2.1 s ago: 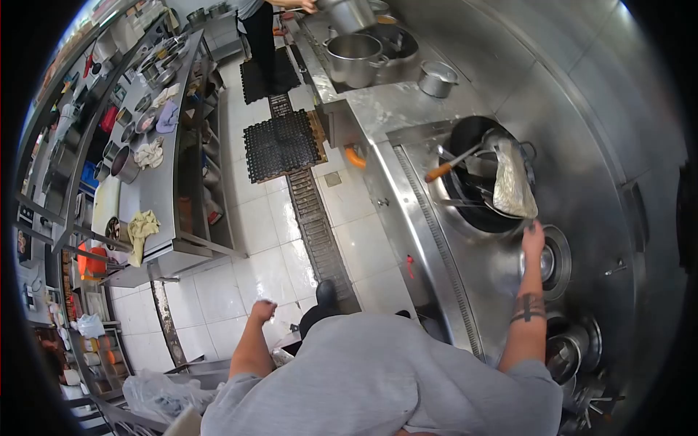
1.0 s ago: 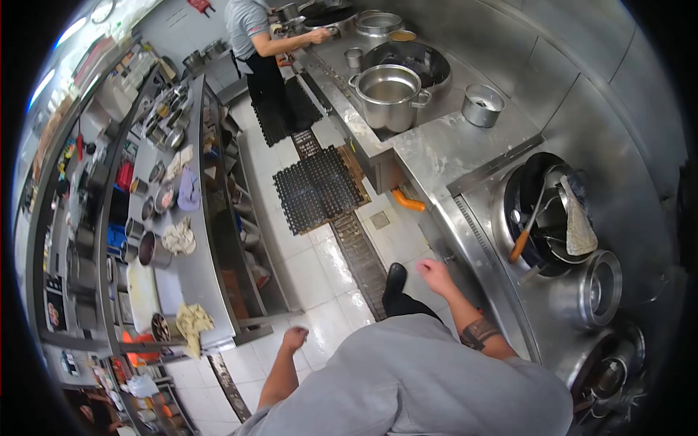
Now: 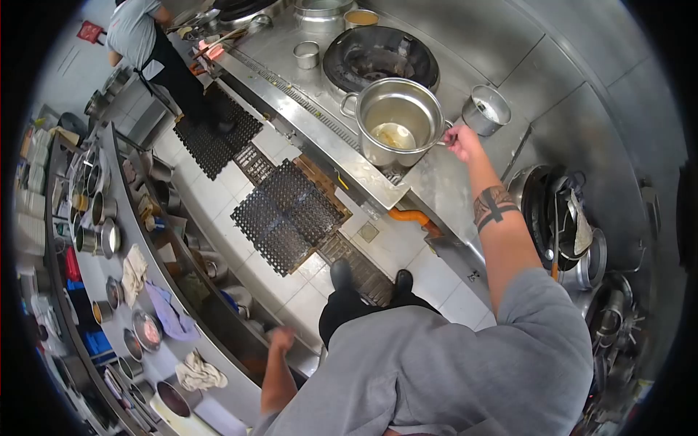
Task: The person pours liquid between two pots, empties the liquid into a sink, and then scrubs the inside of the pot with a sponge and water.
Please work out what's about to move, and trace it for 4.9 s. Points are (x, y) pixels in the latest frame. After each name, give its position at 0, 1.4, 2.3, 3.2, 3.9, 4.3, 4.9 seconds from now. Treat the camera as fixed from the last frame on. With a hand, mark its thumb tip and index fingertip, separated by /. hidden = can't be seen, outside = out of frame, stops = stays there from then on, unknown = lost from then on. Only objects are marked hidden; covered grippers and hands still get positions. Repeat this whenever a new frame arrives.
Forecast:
steel stockpot with two handles: (398, 122) (482, 288) (500, 309) (408, 119) (401, 119) stops
left hand: (295, 326)/(295, 325) (481, 244)/(480, 249) (503, 286)/(498, 282) (353, 86)/(357, 84) (369, 90)/(353, 83) (363, 97)/(359, 97) (363, 94)/(357, 94)
right hand: (448, 118)/(446, 124) (511, 332)/(512, 327) (521, 346)/(522, 339) (468, 142)/(463, 133) (437, 125)/(450, 119) (436, 125)/(446, 110) (439, 127)/(441, 133)

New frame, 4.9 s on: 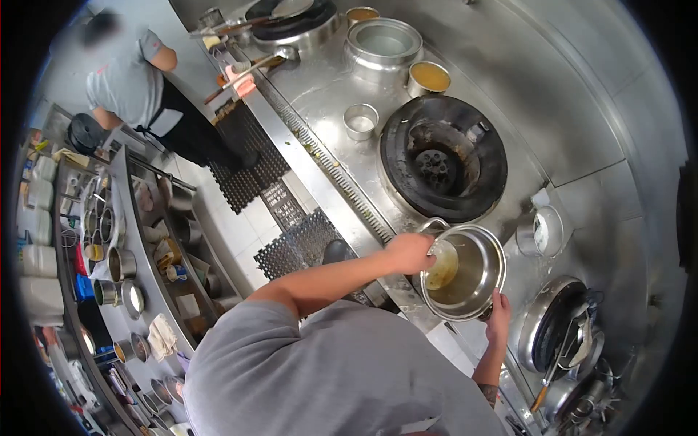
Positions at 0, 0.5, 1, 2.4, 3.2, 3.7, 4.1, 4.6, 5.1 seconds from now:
steel stockpot with two handles: (460, 272) (411, 206) (342, 116) (343, 119) (337, 100) (334, 113) (330, 109) (333, 112) (325, 102)
left hand: (432, 253)/(424, 243) (372, 173)/(367, 168) (315, 87)/(316, 84) (292, 111)/(294, 113) (320, 76)/(321, 69) (321, 82)/(327, 76) (319, 81)/(323, 75) (318, 83)/(324, 76) (311, 81)/(316, 74)
right hand: (495, 287)/(494, 291) (466, 247)/(468, 250) (372, 131)/(379, 144) (377, 132)/(376, 148) (361, 117)/(370, 129) (365, 134)/(378, 138) (355, 131)/(372, 127) (355, 138)/(360, 146) (346, 119)/(354, 122)

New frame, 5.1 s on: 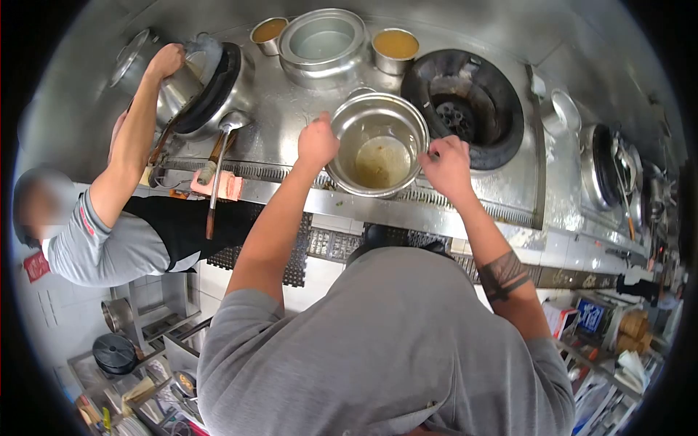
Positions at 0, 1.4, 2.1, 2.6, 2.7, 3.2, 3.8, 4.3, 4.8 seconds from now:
steel stockpot with two handles: (377, 145) (383, 165) (350, 166) (356, 165) (358, 164) (375, 168) (377, 166) stops
left hand: (329, 132)/(326, 121) (336, 155)/(326, 150) (307, 157)/(303, 156) (311, 155)/(306, 154) (314, 156)/(308, 156) (326, 168)/(319, 172) (343, 168)/(334, 172) (339, 167)/(327, 163) (338, 167)/(328, 165)
right hand: (426, 151)/(435, 147) (423, 165)/(442, 135) (375, 167)/(386, 131) (389, 166)/(402, 130) (392, 167)/(407, 132) (370, 176)/(378, 145) (402, 153)/(413, 126) (417, 152)/(428, 130) (419, 149)/(431, 131)

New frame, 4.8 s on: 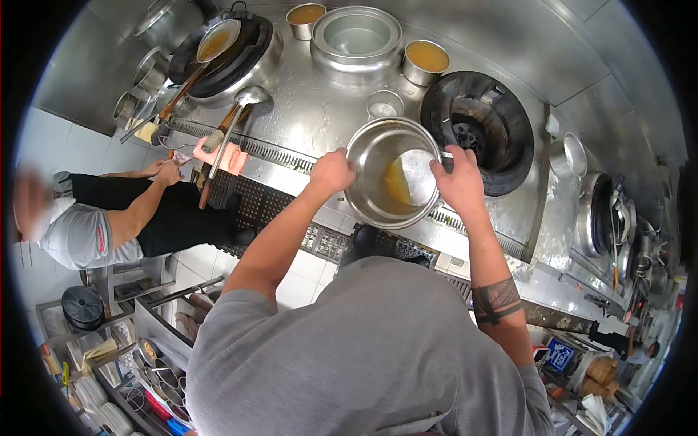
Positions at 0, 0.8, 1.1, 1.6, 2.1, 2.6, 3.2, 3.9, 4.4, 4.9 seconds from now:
steel stockpot with two handles: (394, 172) (384, 170) (377, 168) (364, 171) (386, 173) (398, 173) (384, 175) (380, 166) (408, 154) (408, 164)
left hand: (351, 162)/(340, 158) (342, 166)/(334, 160) (335, 169)/(324, 165) (331, 167)/(324, 171) (343, 163)/(336, 165) (357, 157)/(342, 153) (338, 164)/(330, 159) (339, 142)/(333, 137) (371, 103)/(378, 101) (406, 122)/(404, 118)
right hand: (437, 161)/(451, 146) (426, 159)/(435, 140) (413, 152)/(424, 131) (374, 156)/(394, 135) (426, 164)/(440, 150) (446, 181)/(456, 167) (430, 179)/(440, 164) (421, 189)/(432, 178) (435, 188)/(441, 183) (431, 150)/(425, 150)

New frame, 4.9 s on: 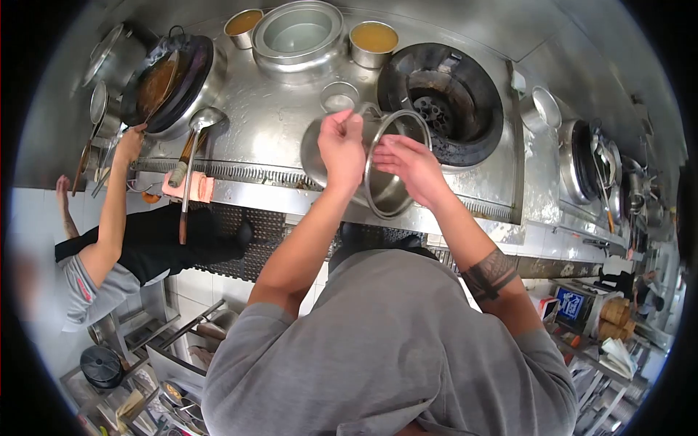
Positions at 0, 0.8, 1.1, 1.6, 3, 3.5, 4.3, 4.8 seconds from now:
steel stockpot with two handles: (369, 159) (352, 155) (346, 158) (332, 136) (380, 158) (381, 163) (413, 172) (519, 220)
left hand: (358, 115)/(355, 111) (380, 128)/(371, 118) (381, 118)/(373, 116) (368, 141)/(353, 126) (382, 129)/(367, 123) (401, 155)/(381, 131) (401, 143)/(381, 129) (567, 177)/(559, 174)
right hand: (390, 140)/(384, 141) (411, 159)/(400, 144) (411, 166)/(392, 152) (411, 183)/(407, 165) (355, 186)/(359, 191) (360, 193)/(365, 200) (471, 248)/(470, 247) (523, 235)/(500, 218)

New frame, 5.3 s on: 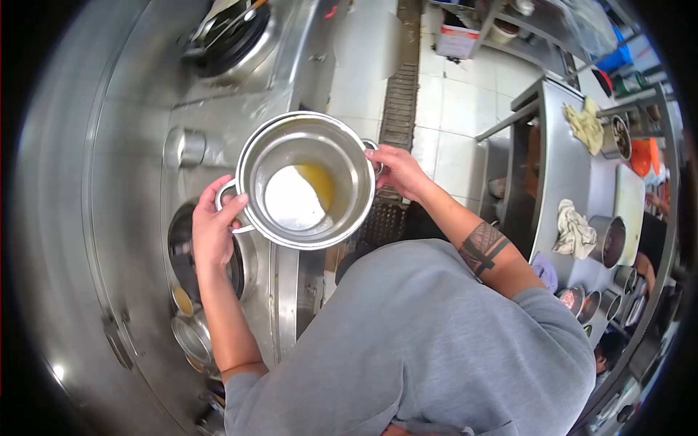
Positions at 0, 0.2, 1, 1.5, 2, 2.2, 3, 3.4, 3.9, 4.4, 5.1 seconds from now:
steel stockpot with two handles: (304, 181) (369, 107) (422, 12) (434, 14) (443, 23) (450, 21) (450, 21) (441, 18) (401, 43) (349, 166) (244, 269)
left hand: (243, 193)/(230, 175) (310, 92)/(295, 88) outside outside/(415, 1) (430, 8)/(428, 12) (435, 2)/(435, 5) (433, 6)/(431, 9) (417, 9)/(414, 18) (371, 54)/(362, 75) (333, 222)/(337, 239) (240, 316)/(245, 335)
right hand: (369, 149)/(370, 159) (432, 93)/(433, 106) (460, 12)/(459, 22) (463, 16)/(461, 25) (468, 19)/(469, 23) (474, 23)/(473, 25) (474, 19)/(474, 21) (463, 12)/(465, 20) (406, 20)/(403, 19) (326, 115)/(324, 115) (218, 223)/(229, 225)

